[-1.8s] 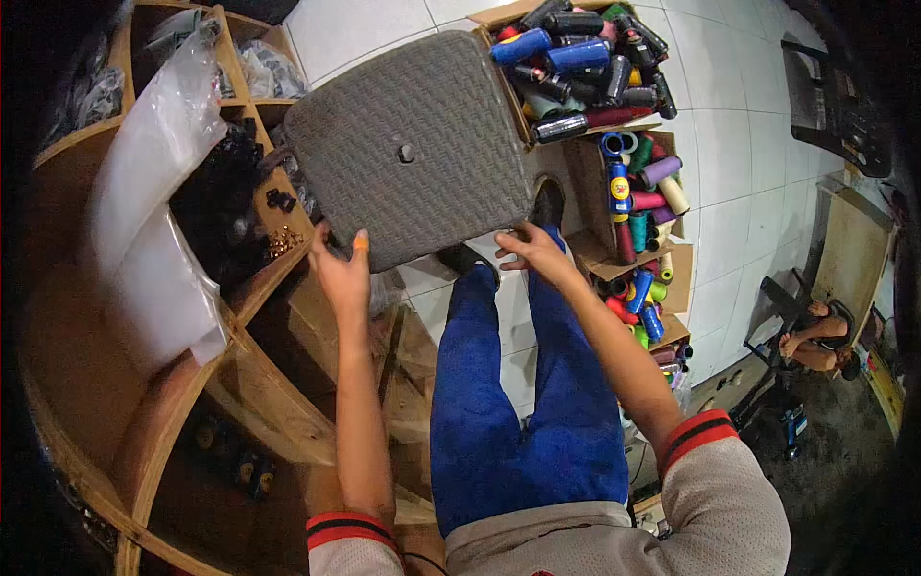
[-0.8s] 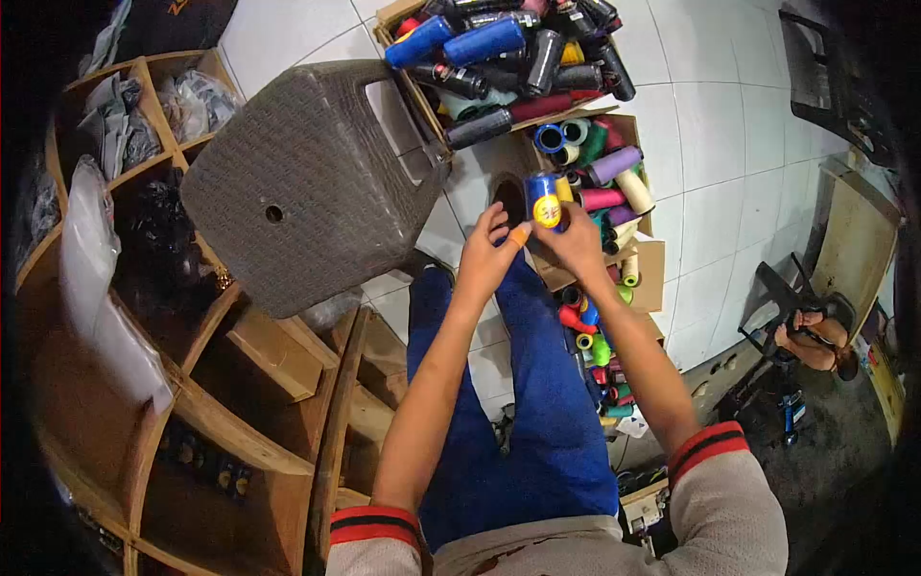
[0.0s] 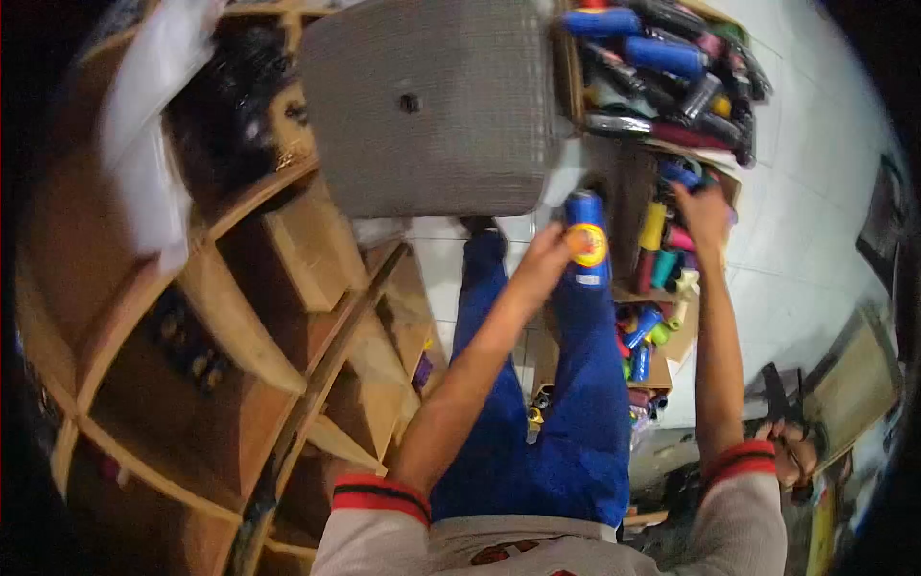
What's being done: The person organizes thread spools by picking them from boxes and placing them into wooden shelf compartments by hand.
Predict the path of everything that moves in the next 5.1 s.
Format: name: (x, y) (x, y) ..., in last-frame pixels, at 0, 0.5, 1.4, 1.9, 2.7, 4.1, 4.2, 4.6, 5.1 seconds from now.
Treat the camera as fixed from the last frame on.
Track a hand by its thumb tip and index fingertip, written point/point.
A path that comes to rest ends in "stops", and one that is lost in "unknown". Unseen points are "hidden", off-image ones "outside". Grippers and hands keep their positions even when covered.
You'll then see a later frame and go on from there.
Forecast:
blue thread spool with yellow label: (586, 240) (434, 335) (244, 449) (276, 449) (291, 466) (229, 420) (216, 392) (204, 368) (209, 365)
blue thread spool with yellow label: (679, 173) (514, 267) (261, 367) (276, 379) (218, 377) stops
left hand: (581, 238)/(588, 232) (460, 312)/(485, 263) (269, 430)/(258, 379) (300, 438)/(294, 395) (304, 457)/(301, 428) (247, 424)/(238, 412) (259, 410)/(243, 410) (282, 413)/(264, 404) (290, 410)/(281, 399)
right hand: (674, 186)/(695, 197) (540, 309)/(536, 260) (262, 378)/(258, 328) (301, 400)/(286, 362) (227, 372)/(215, 362) (253, 411)/(230, 396) (236, 388)/(221, 373) (218, 356)/(208, 352) (227, 382)/(222, 368)

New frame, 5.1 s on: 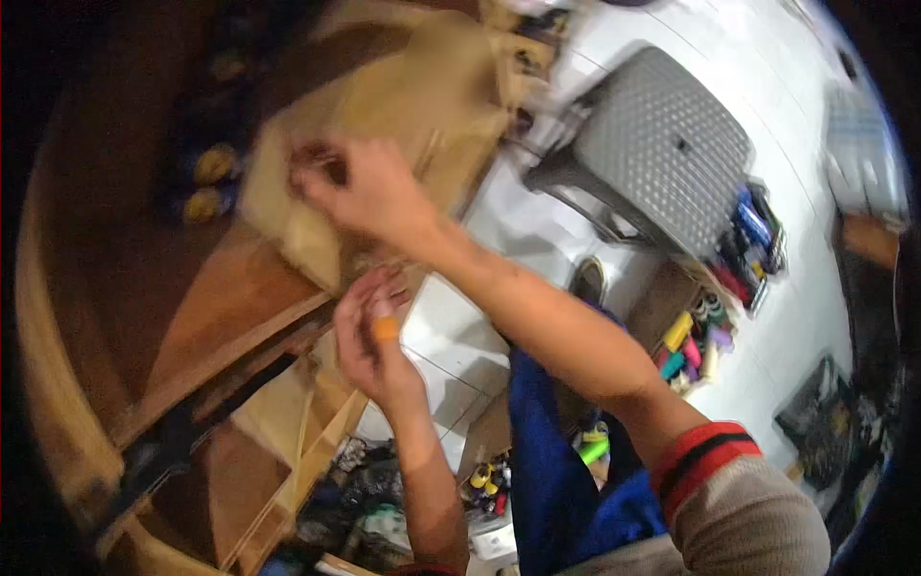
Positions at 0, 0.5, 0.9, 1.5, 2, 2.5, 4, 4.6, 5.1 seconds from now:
blue thread spool with yellow label: (753, 223) (753, 223) (753, 223) (753, 218) (760, 220) (749, 216) (327, 304) (317, 331) (307, 262)
blue thread spool with yellow label: hidden (728, 188) (728, 188) (728, 188) (728, 188) (721, 184) (245, 106) (228, 118) (228, 118)
left hand: (383, 300)/(367, 274) (707, 315)/(713, 298) (767, 277)/(767, 269) (755, 248)/(752, 243) (768, 231)/(753, 216) (757, 239)/(742, 209) (366, 329)/(314, 298) (353, 350)/(319, 322) (344, 281)/(304, 258)
right hand: (305, 173)/(307, 153) (730, 295)/(727, 290) (759, 240)/(777, 225) (756, 238)/(768, 217) (764, 222)/(755, 231) (736, 193)/(737, 177) (250, 137)/(259, 84) (265, 126)/(257, 105) (309, 160)/(298, 121)

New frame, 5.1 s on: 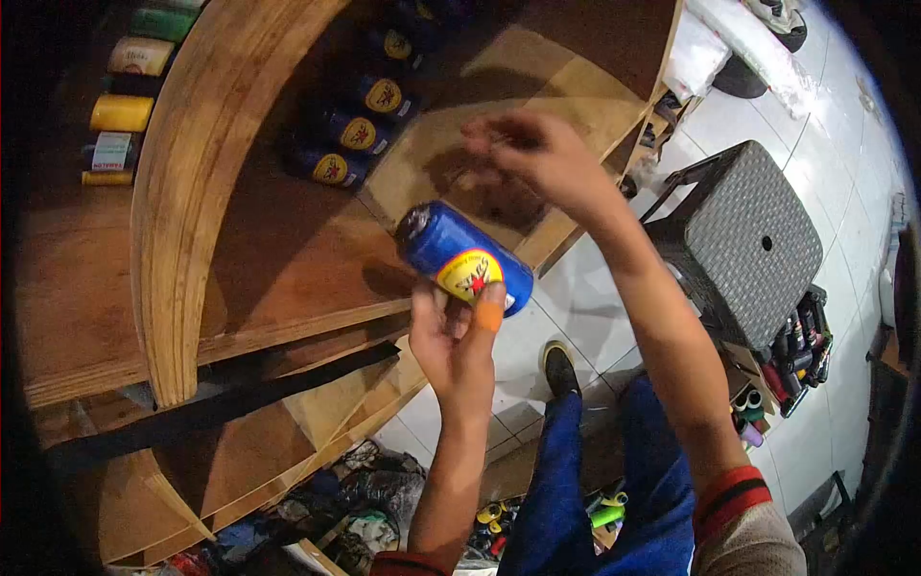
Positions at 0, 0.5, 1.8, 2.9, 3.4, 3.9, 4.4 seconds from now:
blue thread spool with yellow label: (465, 259) (482, 101) (412, 63) stops
blue thread spool with yellow label: hidden hidden (707, 495) (638, 529) (690, 510) (716, 375) (557, 100)
blue thread spool with yellow label: (668, 483) (668, 483) (668, 483) (681, 479) (698, 437) (656, 327) (513, 293)
left hand: (495, 288)/(454, 254) (521, 182)/(429, 157) (692, 302)/(681, 257) (664, 486)/(668, 486) (692, 450)/(702, 428) (665, 337)/(674, 297) (512, 310)/(506, 255)
right hand: (481, 166)/(470, 126) (498, 148)/(513, 96) (669, 382)/(671, 373) (638, 530)/(647, 531) (707, 519)/(699, 491) (742, 364)/(701, 339) (552, 125)/(572, 67)

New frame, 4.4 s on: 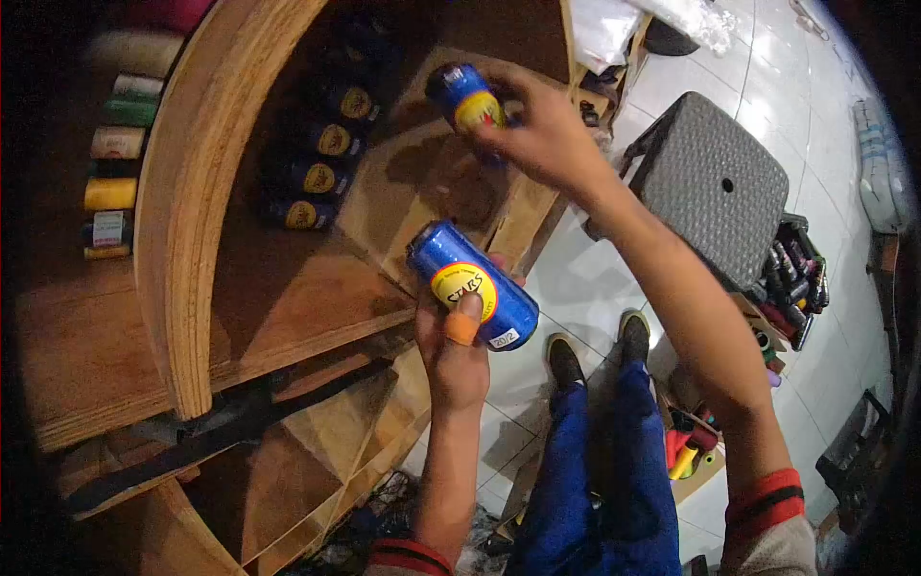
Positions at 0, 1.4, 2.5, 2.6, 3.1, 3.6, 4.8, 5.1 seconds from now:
blue thread spool with yellow label: (469, 108) (369, 70) stops
blue thread spool with yellow label: (472, 285) (450, 194) (394, 38) stops
black thread spool with red logo: (756, 285) (756, 285) (756, 285) (756, 285) (756, 285) (756, 285) (740, 307) (740, 303)
left hand: (469, 298)/(460, 254) (484, 206)/(438, 177) (464, 178)/(422, 158) (467, 180)/(425, 159) (465, 175)/(433, 155) (686, 257)/(690, 220) (791, 298)/(778, 279) (793, 293)/(779, 274)
right hand: (476, 131)/(483, 74) (436, 187)/(452, 148) (401, 53)/(408, 54) (404, 68)/(416, 68) (470, 125)/(459, 112) (746, 352)/(741, 347) (798, 291)/(785, 291) (777, 262)/(788, 250)

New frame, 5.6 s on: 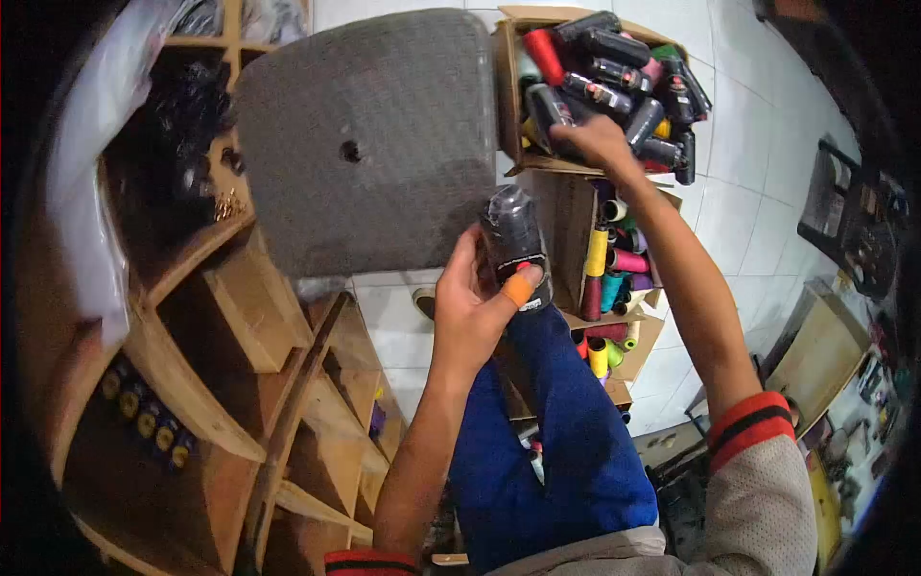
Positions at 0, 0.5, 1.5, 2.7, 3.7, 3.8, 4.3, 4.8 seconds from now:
black thread spool with red logo: (515, 248) (242, 455) (280, 524) (170, 446) stops
black thread spool with red logo: (550, 115) (338, 372) (184, 457) (192, 456) stops
black thread spool with red logo: (643, 122) (643, 122) (643, 122) (643, 122) (643, 122) (645, 120) (644, 152) (656, 220)
left hand: (540, 273)/(510, 220) (251, 472)/(228, 446) (293, 531)/(267, 518) (255, 496)/(232, 498) (482, 314)/(434, 243) (573, 203)/(543, 113) (623, 153)/(613, 81) (662, 238)/(646, 192)
right hand: (554, 129)/(578, 142) (361, 453)/(340, 354) (205, 453)/(197, 442) (186, 440)/(166, 426) (592, 150)/(609, 138) (616, 121)/(657, 118) (641, 159)/(671, 165) (689, 168)/(694, 150)

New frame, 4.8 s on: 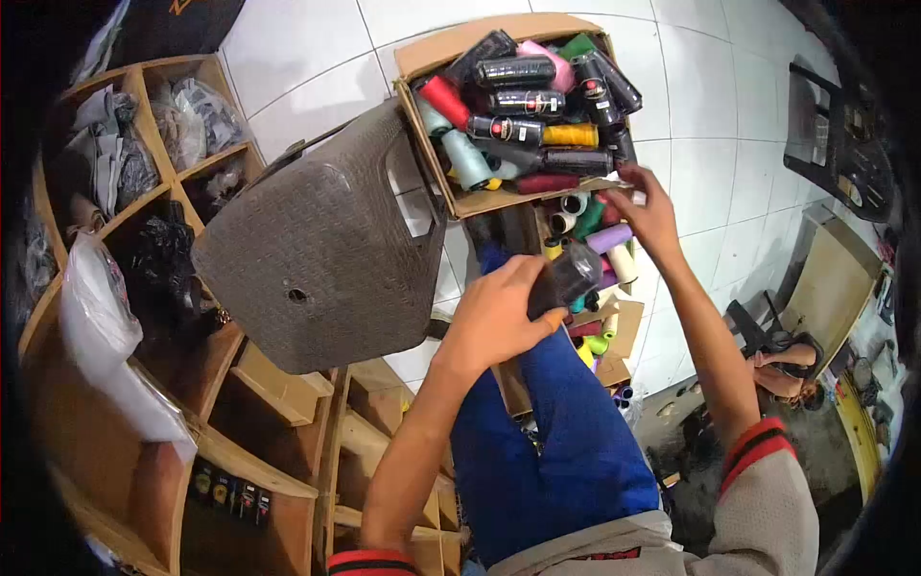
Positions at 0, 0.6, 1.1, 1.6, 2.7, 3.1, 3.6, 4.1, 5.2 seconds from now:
black thread spool with red logo: (564, 279) (425, 350) (295, 491) (299, 546) (301, 556) (275, 554) (216, 509) (217, 509) (218, 526)
black thread spool with red logo: (578, 161) (580, 211) (358, 438) (309, 503) (228, 492) stops
left hand: (555, 315)/(540, 267) (435, 362)/(463, 286) (346, 470)/(319, 439) (317, 516)/(307, 508) (314, 517)/(307, 513) (284, 518)/(277, 511) (284, 514)/(271, 512) (292, 507)/(277, 506) (473, 268)/(450, 217)
right hand: (610, 193)/(616, 167) (595, 236)/(602, 190) (365, 438)/(361, 421) (332, 513)/(302, 495) (247, 492)/(230, 485) (303, 517)/(276, 508) (226, 476)/(210, 468) (225, 471)/(216, 464) (531, 122)/(535, 70)

